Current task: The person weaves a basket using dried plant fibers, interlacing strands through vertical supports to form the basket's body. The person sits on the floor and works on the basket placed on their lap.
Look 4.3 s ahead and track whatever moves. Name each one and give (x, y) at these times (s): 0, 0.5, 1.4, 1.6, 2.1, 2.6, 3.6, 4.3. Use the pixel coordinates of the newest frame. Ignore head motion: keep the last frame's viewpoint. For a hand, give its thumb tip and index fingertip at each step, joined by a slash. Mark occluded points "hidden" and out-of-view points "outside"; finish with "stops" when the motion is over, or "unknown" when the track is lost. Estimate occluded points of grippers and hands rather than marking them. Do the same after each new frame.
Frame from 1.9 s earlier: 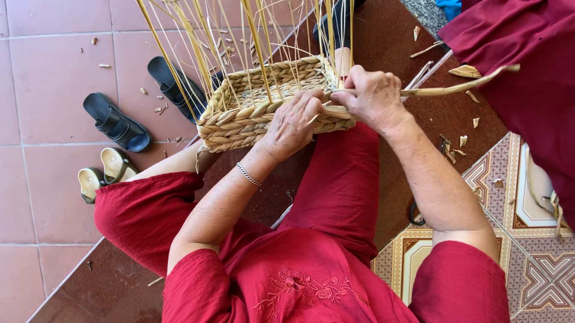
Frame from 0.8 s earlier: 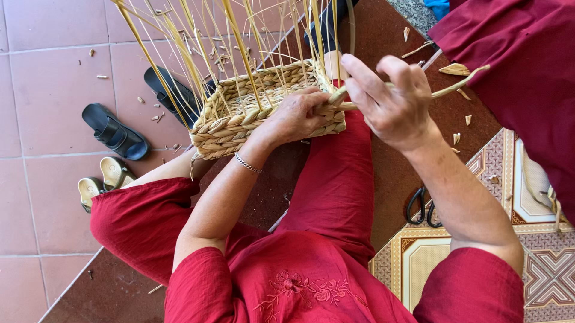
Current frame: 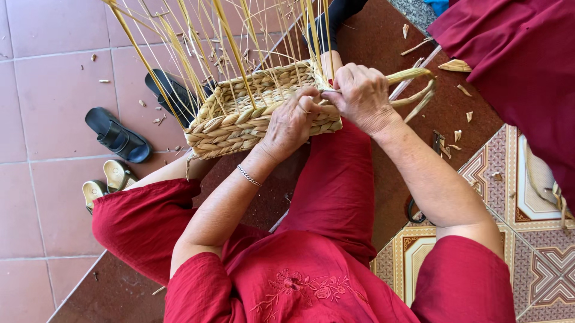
woven basket with upright frame: (258, 107) (256, 109) (257, 111) (258, 112) (257, 109) (262, 108) (235, 115) (277, 110)
long tapered dried fiber strand: (400, 79) (383, 107) (438, 93) (425, 99) (428, 106) (438, 103) (305, 118) (277, 160)
left hand: (316, 109)/(312, 106) (317, 92)/(303, 62) (324, 90)/(317, 82) (321, 86)/(315, 80) (337, 87)/(324, 97) (347, 87)/(332, 100) (207, 113)/(200, 130) (216, 121)/(212, 120)
right hand: (323, 95)/(340, 88) (405, 123)/(414, 115) (371, 73)/(371, 71) (343, 68)/(336, 62) (374, 73)/(364, 82) (386, 88)/(386, 90) (304, 86)/(311, 89) (335, 123)/(342, 125)

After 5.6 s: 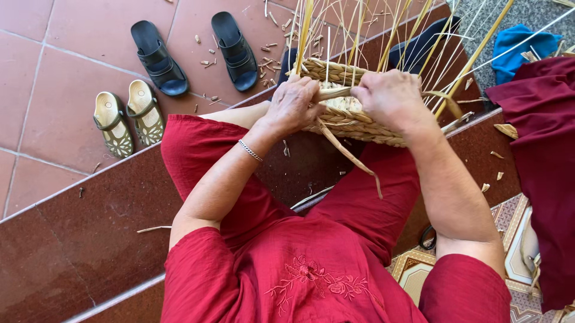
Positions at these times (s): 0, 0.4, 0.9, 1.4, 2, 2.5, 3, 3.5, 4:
woven basket with upright frame: (352, 101) (363, 101) (367, 103) (364, 102) (368, 104) (370, 104) (364, 109) (360, 104) (371, 100)
long tapered dried fiber strand: (395, 92) (394, 111) (387, 149) (387, 140) (380, 151) (396, 155) (370, 155) (365, 155) (380, 153)
thick dried fiber strand: (507, 131) (507, 131) (507, 131) (507, 131) (507, 131) (507, 131) (507, 131) (507, 131) (500, 116)
left hand: (319, 104)/(313, 96) (310, 100)/(312, 95) (316, 88)/(321, 63) (318, 107)/(330, 94) (328, 103)/(331, 92) (331, 97)/(328, 92) (324, 99)/(322, 97) (314, 100)/(311, 98) (322, 96)/(322, 91)
right hand: (356, 94)/(368, 101) (335, 101)/(350, 102) (324, 128)/(340, 110) (358, 90)/(362, 86) (356, 110)/(365, 111) (352, 120)/(367, 126) (491, 150)/(496, 146) (517, 151)/(534, 142) (504, 119)/(507, 120)

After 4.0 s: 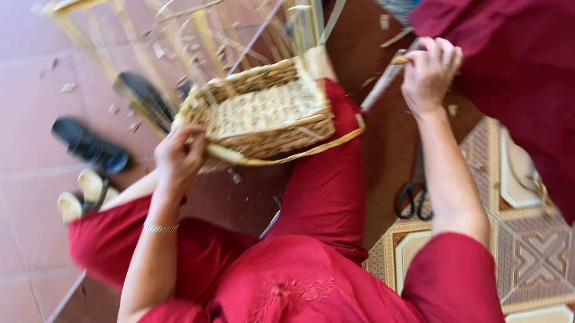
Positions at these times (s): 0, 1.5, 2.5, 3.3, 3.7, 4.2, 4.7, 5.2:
woven basket with upright frame: (256, 112) (252, 113) (240, 117) (249, 114) (258, 111) (243, 116) (242, 119) (248, 117)
long tapered dried fiber strand: (292, 157) (279, 139) (271, 153) (296, 118) (290, 140) (267, 133) (277, 165) (273, 163)
thick dried fiber strand: (402, 59) (341, 130) (336, 148) (342, 147) (349, 145) (343, 138) (335, 130) (330, 104)
left hand: (203, 134)/(202, 129) (222, 126)/(227, 115) (234, 141)/(223, 122) (224, 124)/(219, 123) (231, 120)/(234, 118) (231, 134)/(234, 121) (244, 135)/(234, 127) (240, 140)/(234, 137)
right hand: (407, 61)/(409, 61) (250, 148)/(255, 140) (246, 105)/(259, 103) (250, 135)/(267, 131) (328, 114)/(346, 110) (268, 134)/(273, 126) (272, 118)/(289, 119) (257, 130)/(277, 121)

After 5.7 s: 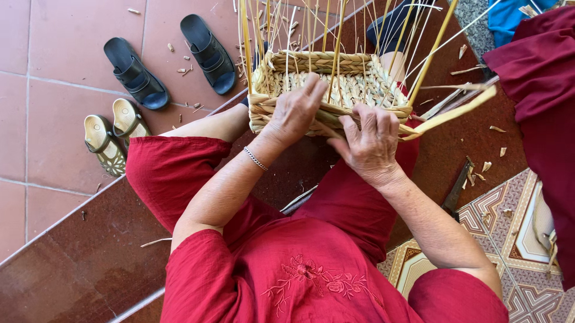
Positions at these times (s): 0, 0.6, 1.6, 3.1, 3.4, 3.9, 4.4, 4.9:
thick dried fiber strand: (422, 127) (440, 99) (426, 133) (385, 159) (429, 132) (423, 100) (430, 108) (427, 130)
left hand: (319, 96)/(321, 83) (323, 103)/(317, 97) (340, 85)/(330, 84) (328, 96)/(316, 97) (325, 102)/(330, 94) (344, 118)/(336, 106) (329, 122)/(336, 116) (342, 101)/(342, 80)
right hand: (333, 137)/(349, 121) (349, 91)/(349, 90) (369, 95)/(359, 99) (374, 160)/(383, 155) (401, 126)/(412, 124) (405, 99)/(415, 100) (359, 107)/(382, 103) (373, 123)/(387, 120)

